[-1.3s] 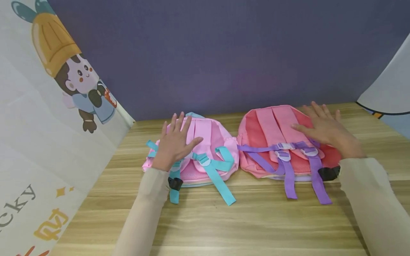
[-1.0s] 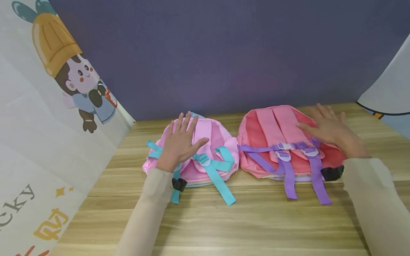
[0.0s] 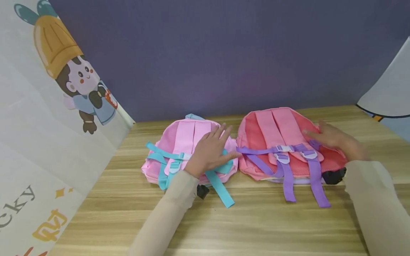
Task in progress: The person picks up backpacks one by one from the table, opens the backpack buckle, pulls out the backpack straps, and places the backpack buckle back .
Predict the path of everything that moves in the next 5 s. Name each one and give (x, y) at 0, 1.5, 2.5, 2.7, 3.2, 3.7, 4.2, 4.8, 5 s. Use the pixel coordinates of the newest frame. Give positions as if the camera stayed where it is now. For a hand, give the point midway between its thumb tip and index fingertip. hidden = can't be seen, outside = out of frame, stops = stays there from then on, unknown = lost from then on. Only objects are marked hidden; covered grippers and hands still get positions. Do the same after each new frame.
coral backpack with purple straps: (283, 144) (267, 145) (248, 146) (246, 148) (240, 148) stops
pink backpack with teal straps: (190, 153) (174, 152) (157, 154) (154, 155) (149, 156) stops
left hand: (238, 140) (245, 161) (224, 161) (221, 161) (216, 160) (215, 157) (226, 148) (233, 148) (233, 149)
right hand: (317, 126) (296, 137) (273, 139) (271, 142) (264, 142) (262, 142) (250, 138) (237, 150) (237, 153)

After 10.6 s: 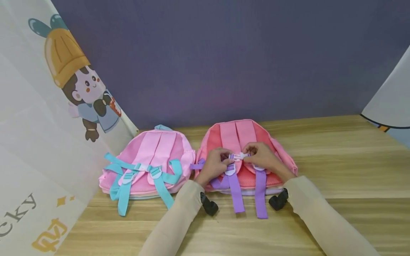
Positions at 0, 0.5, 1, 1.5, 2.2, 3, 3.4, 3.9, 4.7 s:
right hand: (246, 158) (244, 161) (237, 159) stops

